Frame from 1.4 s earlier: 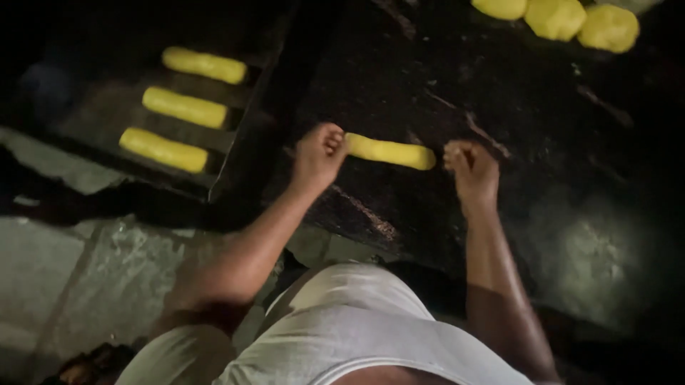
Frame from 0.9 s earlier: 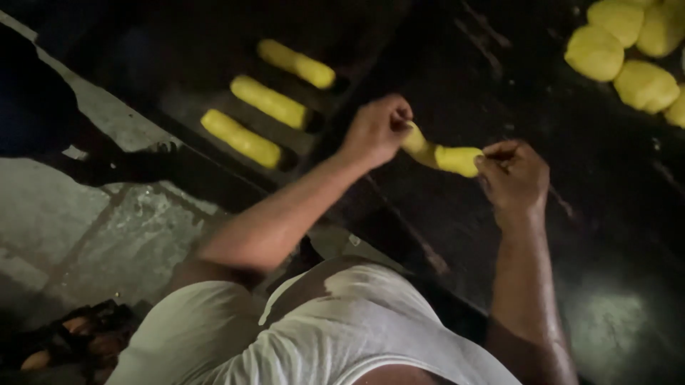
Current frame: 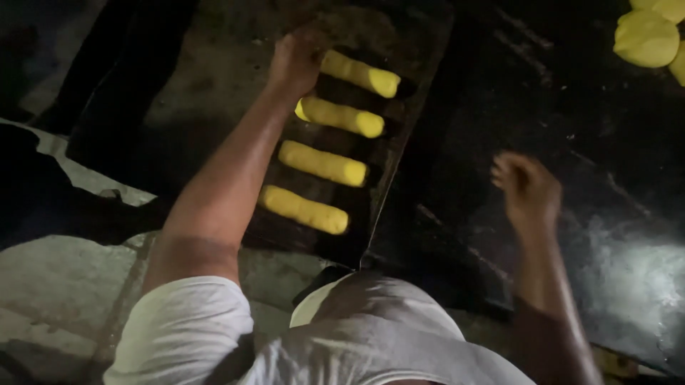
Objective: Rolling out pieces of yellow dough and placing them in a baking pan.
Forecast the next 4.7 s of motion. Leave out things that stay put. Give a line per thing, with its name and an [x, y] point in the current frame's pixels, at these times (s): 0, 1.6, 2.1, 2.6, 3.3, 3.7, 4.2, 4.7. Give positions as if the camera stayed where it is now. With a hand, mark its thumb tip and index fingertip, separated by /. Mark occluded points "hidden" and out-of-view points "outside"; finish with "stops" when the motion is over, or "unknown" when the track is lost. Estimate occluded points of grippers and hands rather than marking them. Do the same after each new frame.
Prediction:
yellow dough piece: [358, 73] [347, 85] stops
yellow dough piece: [646, 38] hidden hidden [642, 189] [526, 235] [540, 225] [538, 225] [530, 162]
left hand: [320, 50]/[323, 40] [637, 259]/[644, 218] [618, 328]/[625, 296] [503, 181]/[487, 154] [500, 177]/[487, 149] [647, 182]/[638, 134] [542, 252]/[546, 240] [549, 147]/[533, 119]

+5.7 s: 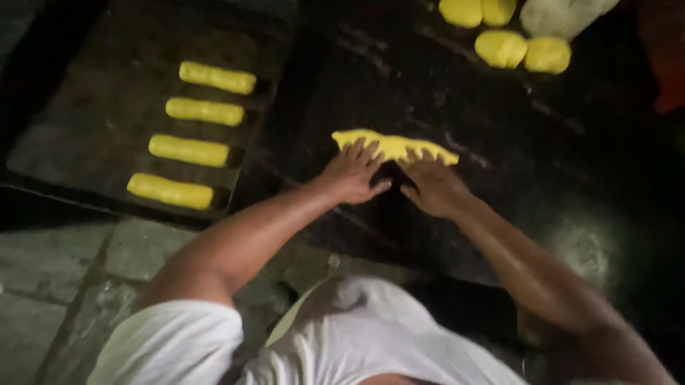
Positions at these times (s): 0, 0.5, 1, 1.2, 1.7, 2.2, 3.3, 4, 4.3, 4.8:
yellow dough piece: [395, 148] [398, 138] [393, 131] [384, 130] [400, 94] [374, 134] [379, 144] [384, 132] [388, 140] [389, 141]
left hand: [397, 160]/[392, 134] [417, 81]/[398, 54] [380, 75]/[390, 77] [348, 95]/[335, 108] [335, 76]/[330, 69] [371, 144]/[377, 136] [380, 187]/[375, 158] [383, 173]/[378, 140] [406, 70]/[399, 87] [395, 86]/[390, 111]
right hand: [413, 165]/[409, 146] [420, 86]/[432, 49] [417, 82]/[405, 80] [436, 102]/[442, 116] [460, 112]/[472, 106] [387, 133]/[386, 125] [371, 186]/[387, 155] [376, 180]/[385, 142] [406, 113]/[413, 100] [399, 103]/[398, 108]

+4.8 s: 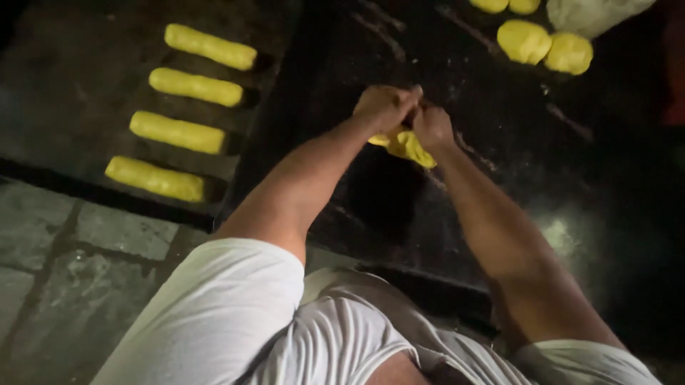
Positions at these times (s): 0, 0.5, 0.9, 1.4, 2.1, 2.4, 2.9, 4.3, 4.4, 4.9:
yellow dough piece: [405, 145] [399, 156] [403, 143] [408, 128] [419, 125] [420, 132] [426, 203] [417, 185] [414, 181] [421, 176]
left hand: [421, 90]/[409, 113] [386, 216]/[383, 179] [425, 114]/[415, 98] [414, 169]/[400, 130] [394, 130]/[401, 88] [381, 126]/[377, 114] [395, 217]/[392, 177] [359, 140]/[361, 134] [354, 160]/[350, 155] [368, 170]/[362, 159]
right hand: [418, 106]/[415, 109] [389, 216]/[396, 180] [416, 120]/[421, 99] [412, 179]/[412, 138] [426, 144]/[432, 107] [431, 139]/[433, 119] [407, 229]/[415, 188] [471, 155]/[458, 149] [461, 169]/[456, 166] [425, 180]/[433, 173]

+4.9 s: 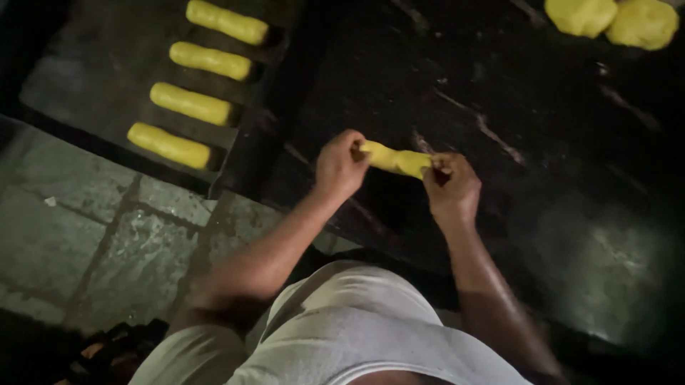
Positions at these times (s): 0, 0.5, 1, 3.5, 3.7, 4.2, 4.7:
yellow dough piece: [396, 160] [241, 1] outside outside stops
yellow dough piece: [580, 13] [580, 13] [580, 13] outside outside [345, 46] [396, 163]
left hand: [367, 153]/[362, 142] outside outside [188, 166]/[148, 141] [346, 135]/[335, 105] [401, 111]/[394, 87] [396, 101]/[389, 78]
right hand: [426, 168]/[436, 161] [327, 26]/[337, 2] [336, 42]/[339, 39] outside outside [370, 190]/[369, 173] [423, 92]/[432, 93]

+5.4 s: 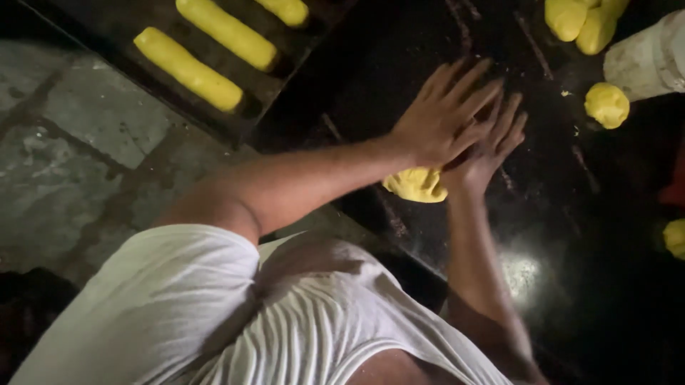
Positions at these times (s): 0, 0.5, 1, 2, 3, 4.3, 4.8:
yellow dough piece: [416, 181] [416, 177] [449, 130] [442, 141] [438, 144] [433, 131] [425, 153]
left hand: [474, 134]/[480, 96] [386, 197]/[391, 190] [450, 105]/[447, 69] [464, 138]/[439, 125] [452, 69]/[442, 87] [431, 145]/[434, 132] [432, 111]/[438, 99]
right hand: [427, 146]/[436, 117] [441, 217]/[437, 204] [468, 109]/[473, 95] [446, 164]/[447, 161] [509, 110]/[478, 114] [447, 138]/[441, 126] [436, 120]/[448, 104]

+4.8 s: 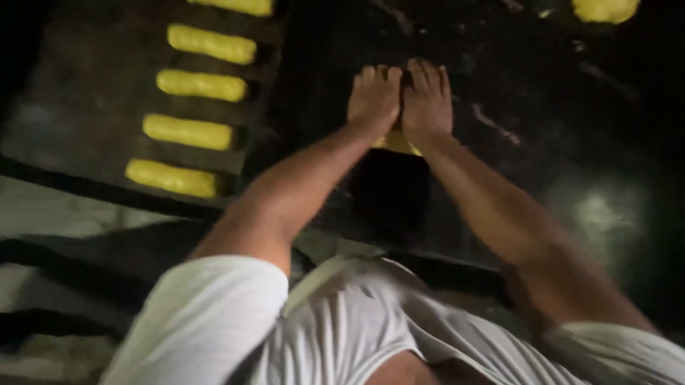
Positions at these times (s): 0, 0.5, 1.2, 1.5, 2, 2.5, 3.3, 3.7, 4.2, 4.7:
yellow dough piece: [399, 141] [406, 127] [404, 127] [405, 147] [403, 133] [408, 157] [407, 135] [407, 84] [419, 126] [400, 115]
left hand: [394, 98]/[395, 84] [417, 143]/[410, 139] [405, 162]/[404, 132] [429, 82]/[418, 66] [411, 83]/[393, 104] [409, 186]/[399, 159] [419, 166]/[402, 124] [419, 75]/[401, 37] [369, 56]/outside [349, 104]/[348, 100]
right hand: [403, 104]/[408, 84] [407, 151]/[413, 138] [405, 169]/[409, 154] [430, 99]/[427, 87] [417, 93]/[420, 87] [430, 170]/[421, 156] [399, 166]/[409, 126] [404, 78]/[419, 39] [561, 51]/[493, 20] [460, 103]/[453, 98]

